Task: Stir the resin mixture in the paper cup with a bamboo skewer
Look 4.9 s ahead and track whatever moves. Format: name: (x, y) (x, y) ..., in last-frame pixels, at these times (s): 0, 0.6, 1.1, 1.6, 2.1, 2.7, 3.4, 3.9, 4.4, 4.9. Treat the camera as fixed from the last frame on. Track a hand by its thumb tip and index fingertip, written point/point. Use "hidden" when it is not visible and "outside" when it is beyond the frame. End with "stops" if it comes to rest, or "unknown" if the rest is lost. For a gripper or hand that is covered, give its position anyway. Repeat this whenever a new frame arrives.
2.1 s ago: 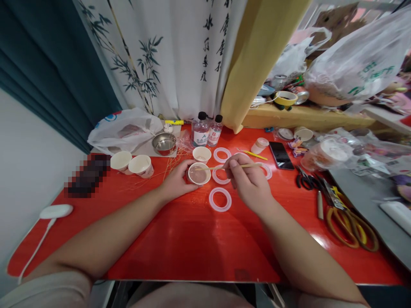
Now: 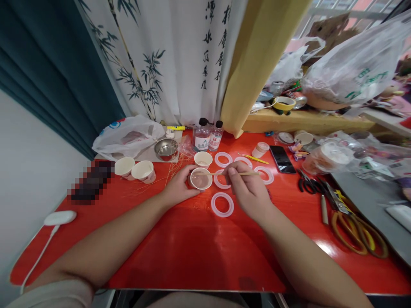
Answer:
bamboo skewer: (229, 174) (232, 178) (232, 176) (233, 175) (232, 177) (231, 175) (230, 176) (229, 174) (240, 171) (238, 187)
right hand: (229, 169)/(226, 182) (229, 171)/(228, 184) (230, 169)/(228, 181) (233, 168)/(230, 180) (228, 170)/(226, 182) (230, 169)/(227, 181) (228, 169)/(228, 183) (228, 168)/(227, 180) (242, 161)/(238, 173) (239, 174)/(235, 188)

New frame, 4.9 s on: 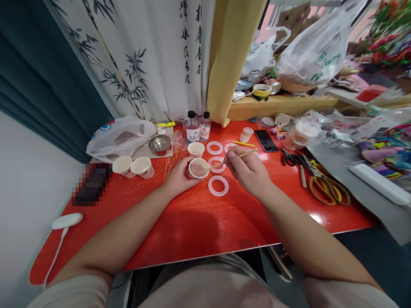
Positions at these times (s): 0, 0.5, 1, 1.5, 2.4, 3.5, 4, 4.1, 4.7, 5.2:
paper cup of resin mixture: (198, 169) (197, 168) (197, 167) (197, 167) (196, 164) (193, 160) stops
bamboo skewer: (229, 162) (218, 150) (220, 154) (220, 153) (222, 152) (221, 147) (225, 140) (231, 136) (244, 116) (251, 103)
left hand: (201, 180)/(196, 159) (202, 178)/(197, 158) (202, 176)/(195, 159) (202, 177)/(196, 159) (201, 175)/(194, 157) (199, 169)/(189, 154) stops
right hand: (228, 150)/(226, 163) (217, 144)/(218, 155) (217, 147)/(220, 158) (217, 147)/(218, 159) (218, 145)/(217, 157) (222, 136)/(223, 145) (237, 130)/(238, 135) (240, 126)/(241, 132) (255, 106)/(257, 108) (263, 93)/(262, 95)

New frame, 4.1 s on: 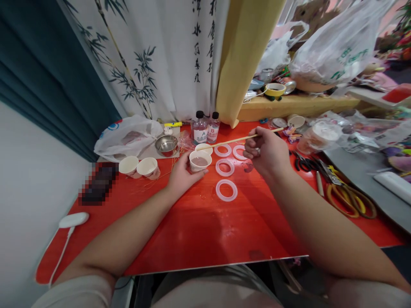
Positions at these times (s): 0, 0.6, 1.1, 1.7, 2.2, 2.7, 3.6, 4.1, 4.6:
paper cup of resin mixture: (200, 162) (199, 161) (199, 161) (203, 164) stops
bamboo skewer: (243, 139) (260, 117) (271, 104) (235, 143) (232, 155) (253, 131) (288, 95) (232, 153) (237, 146)
left hand: (207, 171)/(196, 153) (207, 170)/(197, 154) (207, 169)/(197, 153) (209, 174)/(200, 156) (209, 178)/(201, 158) (211, 177)/(203, 158) (211, 177)/(202, 159) (210, 180)/(204, 159) (210, 176)/(202, 158)
right hand: (253, 129)/(255, 135) (274, 107)/(276, 109) (284, 93)/(286, 95) (234, 132)/(236, 144) (242, 144)/(243, 149) (266, 115)/(270, 121) (293, 83)/(300, 86) (230, 144)/(232, 155) (249, 137)/(253, 139)

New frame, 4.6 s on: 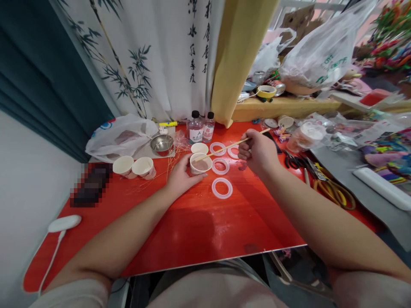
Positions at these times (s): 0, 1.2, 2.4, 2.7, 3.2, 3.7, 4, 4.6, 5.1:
bamboo skewer: (232, 145) (294, 72) (230, 154) (239, 136) (267, 101) (257, 116) (233, 159) (232, 154) (233, 154)
right hand: (244, 136)/(247, 138) (306, 58)/(316, 61) (237, 142)/(240, 146) (253, 126)/(256, 127) (280, 79)/(289, 87) (267, 99)/(267, 112) (231, 154)/(231, 164) (228, 148)/(226, 159) (228, 149)/(229, 160)

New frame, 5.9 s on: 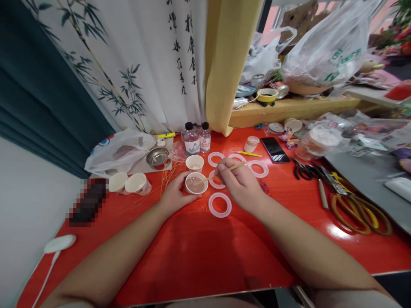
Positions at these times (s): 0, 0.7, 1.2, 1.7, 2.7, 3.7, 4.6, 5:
bamboo skewer: (222, 173) (224, 170) (227, 168) (235, 165) (225, 175) (220, 174) (221, 173) (226, 173)
right hand: (218, 166)/(219, 178) (218, 165)/(219, 178) (224, 159)/(224, 173) (236, 152)/(234, 166) (217, 170)/(218, 182) (218, 166)/(219, 179) stops

